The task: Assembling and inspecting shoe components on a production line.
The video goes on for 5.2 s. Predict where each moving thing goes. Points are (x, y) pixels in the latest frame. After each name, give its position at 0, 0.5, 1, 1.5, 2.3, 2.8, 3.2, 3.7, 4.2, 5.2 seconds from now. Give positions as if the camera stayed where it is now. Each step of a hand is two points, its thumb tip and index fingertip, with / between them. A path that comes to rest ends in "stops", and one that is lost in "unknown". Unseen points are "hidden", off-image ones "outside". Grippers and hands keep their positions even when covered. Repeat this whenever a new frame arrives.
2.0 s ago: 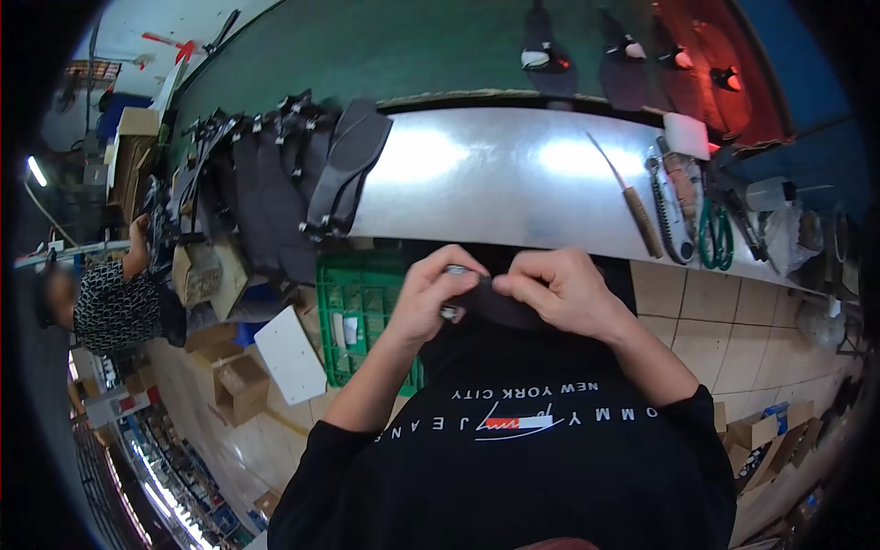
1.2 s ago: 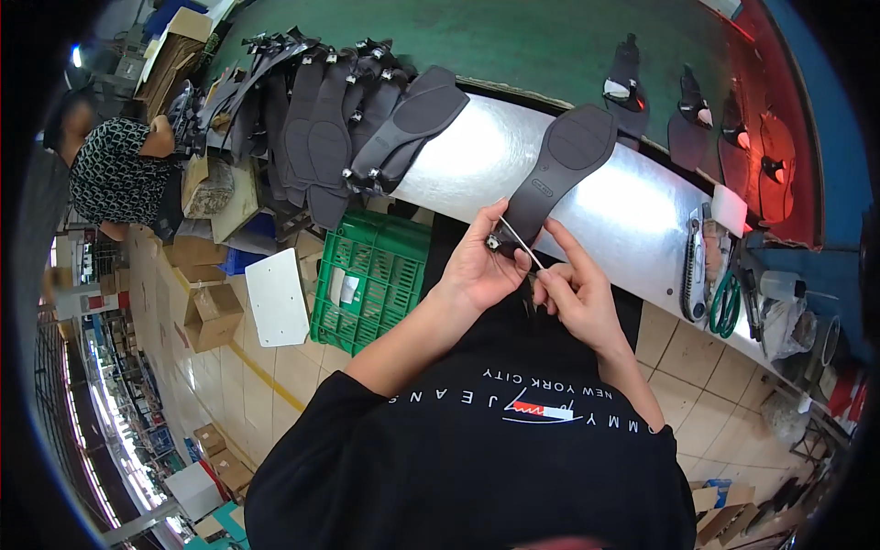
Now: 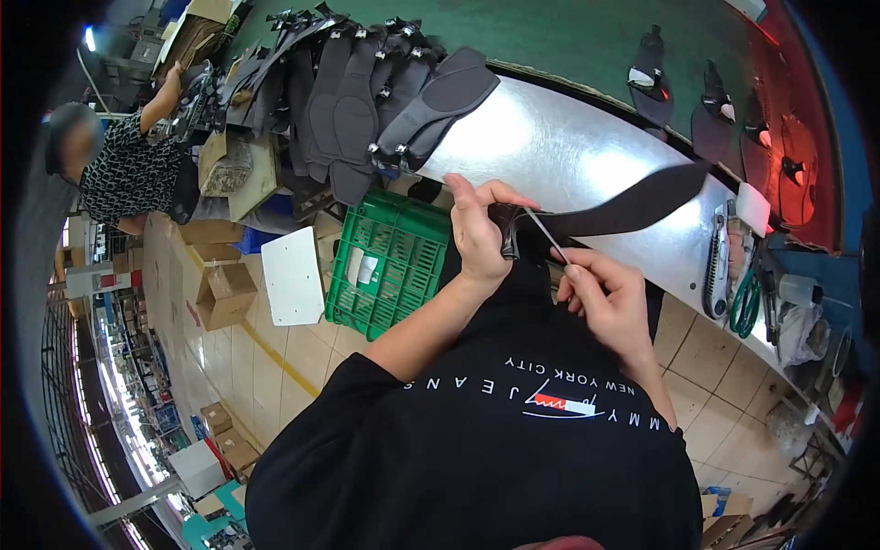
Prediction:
black sole with attached heel: (612, 214) (598, 175) (554, 138) (587, 152) (582, 179) (517, 137) (510, 130) (427, 93) (439, 106) (439, 106)
black shoe sole: (650, 82) (650, 82) (650, 82) (650, 82) (650, 82) (650, 82) (650, 82) (650, 82) (650, 82) (706, 256)
glossy black heel: (649, 81) (649, 81) (649, 81) (649, 81) (649, 81) (649, 81) (649, 81) (649, 81) (649, 81) (581, 214)
wooden-handled metal tool: (567, 263) (520, 289) (554, 253) (593, 247) (635, 235) (599, 263) (593, 249) (681, 274) (694, 216) hidden
left hand: (441, 181)/(529, 214) (457, 154)/(515, 190) (500, 153)/(546, 184) (526, 159)/(563, 194) (570, 199)/(593, 199) (568, 210)/(573, 171) (571, 223)/(573, 175) (364, 109)/(354, 100) (628, 86)/(605, 58) (567, 210)/(577, 185)
right hand: (573, 266)/(559, 262) (538, 288)/(540, 282) (557, 261)/(560, 261) (560, 266)/(567, 238) (599, 242)/(599, 208) (602, 263)/(611, 206) (596, 247)/(586, 215) (694, 241)/(682, 219) (690, 218)/(697, 192) (690, 239)/(724, 241)

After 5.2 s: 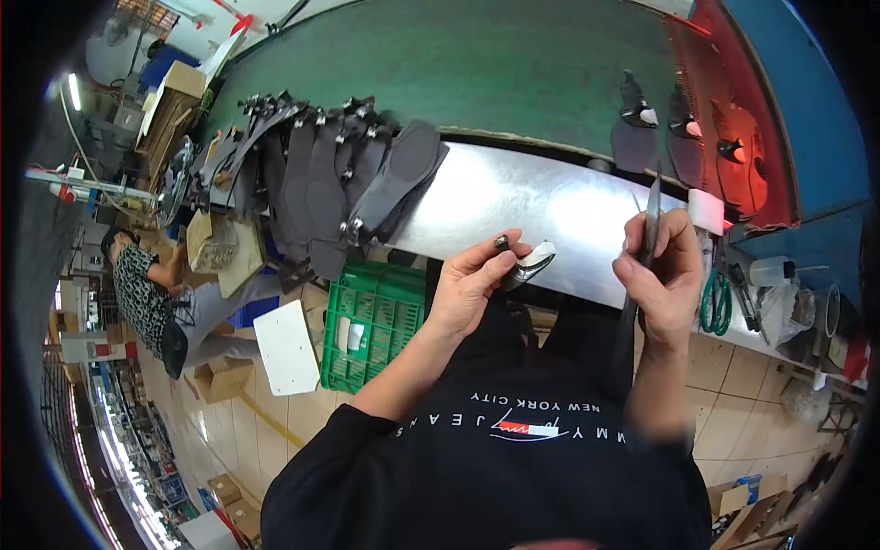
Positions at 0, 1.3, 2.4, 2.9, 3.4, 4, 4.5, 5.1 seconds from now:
black shoe sole: (639, 275) (550, 316) (542, 328) (544, 313) (531, 312) (534, 307) (529, 315) (525, 332)
glossy black heel: (527, 261) (518, 296) (514, 301) (516, 312) (511, 317) (509, 306) (507, 295) (506, 312)
left hand: (512, 261)/(519, 236) (497, 308)/(502, 277) (489, 324)/(515, 301) (499, 312)/(524, 276) (503, 316)/(520, 276) (504, 303)/(522, 269) (495, 281)/(514, 254) (511, 310)/(523, 305)
right hand: (617, 264)/(654, 256) (554, 338)/(552, 297) (543, 340)/(541, 302) (542, 326)/(539, 312) (536, 326)/(528, 318) (529, 328)/(529, 312) (535, 329)/(539, 309) (538, 327)/(552, 329)

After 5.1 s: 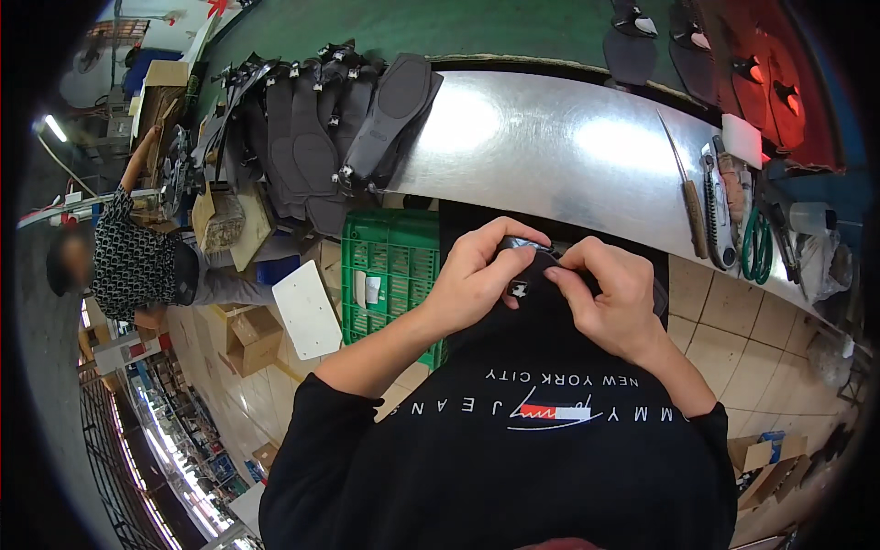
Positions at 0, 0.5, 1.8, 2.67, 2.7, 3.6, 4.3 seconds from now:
black shoe sole: (547, 275) (537, 285) (574, 157) (579, 199) (577, 197) (439, 141) (504, 104)
glossy black heel: (523, 253) (513, 259) (512, 233) (485, 224) (484, 226) (504, 227) (482, 198)
wooden-handled metal tool: (686, 184) (686, 184) (542, 243) (554, 245) (556, 244) (542, 237) (552, 250)
left hand: (529, 250)/(543, 243) (524, 260)/(528, 257) (498, 188)/(509, 197) (420, 188)/(496, 203) (416, 188)/(496, 205) (459, 176)/(489, 187) (426, 133)/(484, 141)
right hand: (561, 270)/(577, 271) (550, 275)/(560, 267) (540, 248)/(545, 194) (546, 239)/(517, 226) (551, 237)/(519, 227) (546, 241)/(548, 240) (557, 256)/(556, 250)

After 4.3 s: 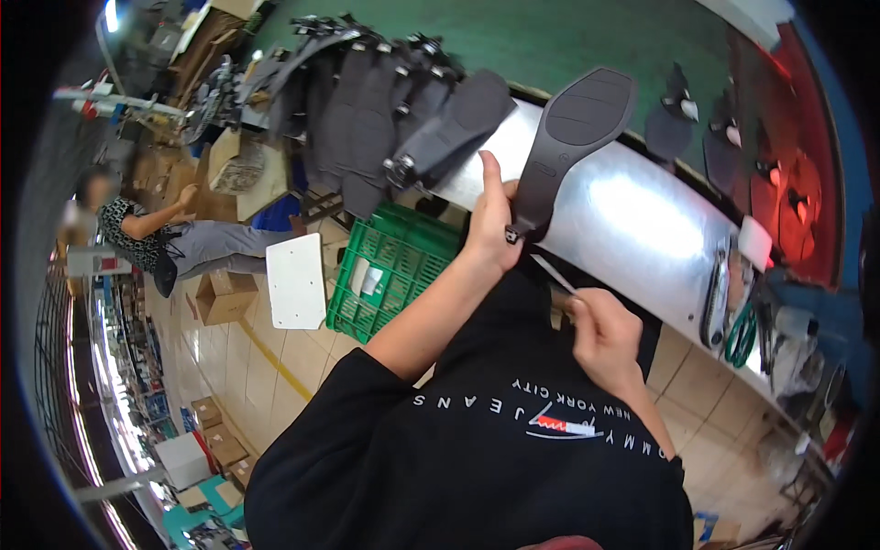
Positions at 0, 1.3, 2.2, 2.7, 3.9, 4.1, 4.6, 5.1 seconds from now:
black shoe sole: (564, 148) (484, 128) stops
black shoe sole: (670, 118) (682, 109) (615, 282) (611, 300) (626, 320) (627, 322) (619, 312) (616, 311)
glossy black heel: (523, 228) (467, 183) stops
glossy black heel: (681, 106) (683, 117) (575, 262) (595, 269) (593, 282) (594, 285) (588, 294) (582, 293)
wooden-handled metal tool: (577, 296) (697, 263) (709, 273) stops
left hand: (493, 152)/(542, 178) (678, 123)/(679, 107) (556, 259)/(571, 225) (564, 282)/(579, 248) (556, 293)/(588, 270) (557, 296)/(595, 275) (560, 291)/(597, 266) (563, 288)/(594, 255)
right hand: (579, 302)/(581, 296) (697, 266)/(711, 237) (605, 320)/(628, 282) (609, 328)/(626, 283) (604, 331)/(622, 288) (601, 328)/(619, 288) (602, 314)/(615, 282) (594, 316)/(597, 306)

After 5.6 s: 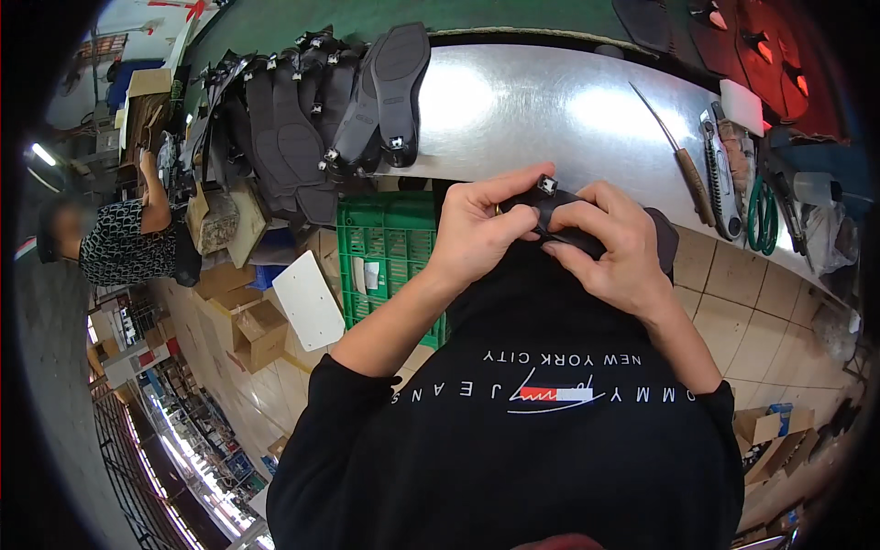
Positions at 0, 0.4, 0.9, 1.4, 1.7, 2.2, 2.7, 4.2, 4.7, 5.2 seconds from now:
black shoe sole: (584, 224) (583, 222) (591, 242) (592, 255) (584, 259) (509, 138) (524, 128) (571, 175) (419, 104) (474, 102)
glossy black heel: (539, 210) (523, 214) (535, 226) (537, 238) (523, 243) (443, 210) (490, 216) (472, 211) (487, 208) (497, 204)
wooden-handled metal tool: (679, 151) (679, 151) (679, 151) (679, 151) (679, 151) (679, 151) (543, 241) (505, 241) (508, 226) (502, 240)
left hand: (530, 213)/(548, 170) (515, 193)/(542, 162) (531, 182)/(553, 212) (543, 227)/(545, 235) (532, 241)/(533, 242) (445, 183)/(460, 172) (479, 169)/(493, 172) (373, 180)/(489, 183) (427, 150)/(484, 157) (461, 140)/(485, 148)
right hand: (559, 249)/(564, 227) (560, 256)/(558, 233) (564, 237)/(577, 232) (564, 245)/(582, 245) (556, 254)/(570, 242) (652, 140)/(660, 108) (561, 240)/(550, 179) (536, 232)/(531, 224) (544, 221)/(542, 216) (517, 257)/(527, 258)

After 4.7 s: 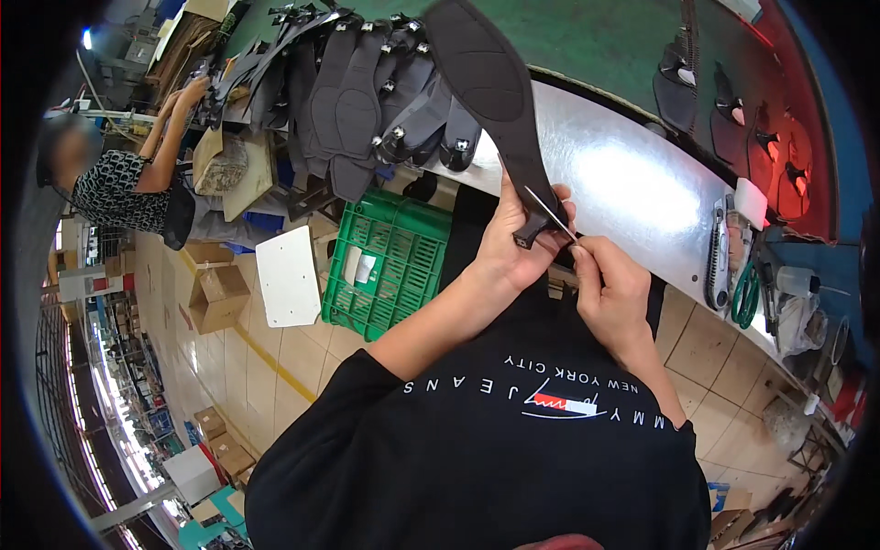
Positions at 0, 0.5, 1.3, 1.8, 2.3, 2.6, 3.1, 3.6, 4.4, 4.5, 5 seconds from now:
black shoe sole: (506, 117) (546, 133) (524, 139) (543, 138) (512, 139) (498, 136) (491, 89) (454, 88) (490, 106) (489, 114) outside
glossy black heel: (533, 227) (537, 228) (531, 229) (550, 219) (589, 225) (591, 225) (504, 183) hidden hidden hidden hidden
wooden-handled metal tool: (576, 242) (557, 255) (546, 253) (549, 262) (603, 257) (592, 252) (644, 210) (521, 132) (534, 143) (537, 160) (656, 165)
stack of black heeled soles: (433, 121) (433, 121) (433, 121) (433, 121) (433, 121) (433, 121) (433, 121) (433, 121) (481, 137) (478, 141) outside
left hand: (497, 159)/(545, 182) (523, 162)/(542, 175) (492, 143)/(526, 195) (515, 139)/(550, 159) (572, 208)/(571, 167) (575, 225)/(571, 169) (500, 158)/(517, 124) (453, 85)/(422, 107) (494, 110)/(464, 120) (494, 117)/(476, 124) outside
right hand: (581, 252)/(581, 247) (547, 278)/(556, 280) (547, 256)/(552, 201) (562, 259)/(574, 191) (604, 241)/(597, 194) (590, 249)/(584, 206) (637, 195)/(611, 192) (494, 98)/(493, 121) (522, 144)/(512, 118) (521, 155)/(508, 126) (642, 112)/(637, 75)

